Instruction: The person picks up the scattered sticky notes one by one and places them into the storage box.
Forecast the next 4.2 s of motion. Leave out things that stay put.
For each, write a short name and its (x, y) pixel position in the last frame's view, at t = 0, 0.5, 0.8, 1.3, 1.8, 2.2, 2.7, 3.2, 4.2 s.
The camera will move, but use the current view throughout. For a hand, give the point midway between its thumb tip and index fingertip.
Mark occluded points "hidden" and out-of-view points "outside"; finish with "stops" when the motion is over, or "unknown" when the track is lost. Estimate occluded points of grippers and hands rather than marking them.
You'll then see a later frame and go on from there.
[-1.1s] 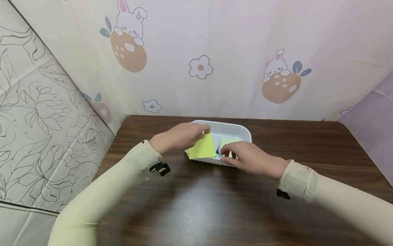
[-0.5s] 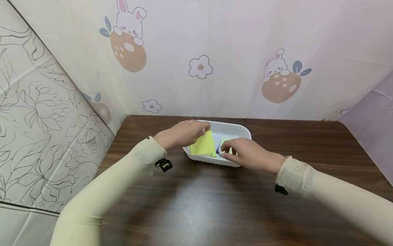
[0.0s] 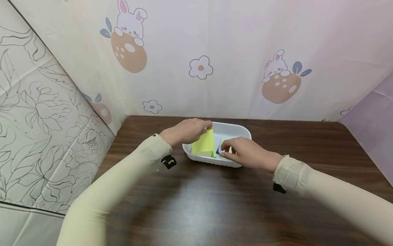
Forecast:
left hand: (214, 132) (216, 134) (216, 136) (215, 139) (211, 139) (212, 139) (212, 141) (211, 141) (215, 135)

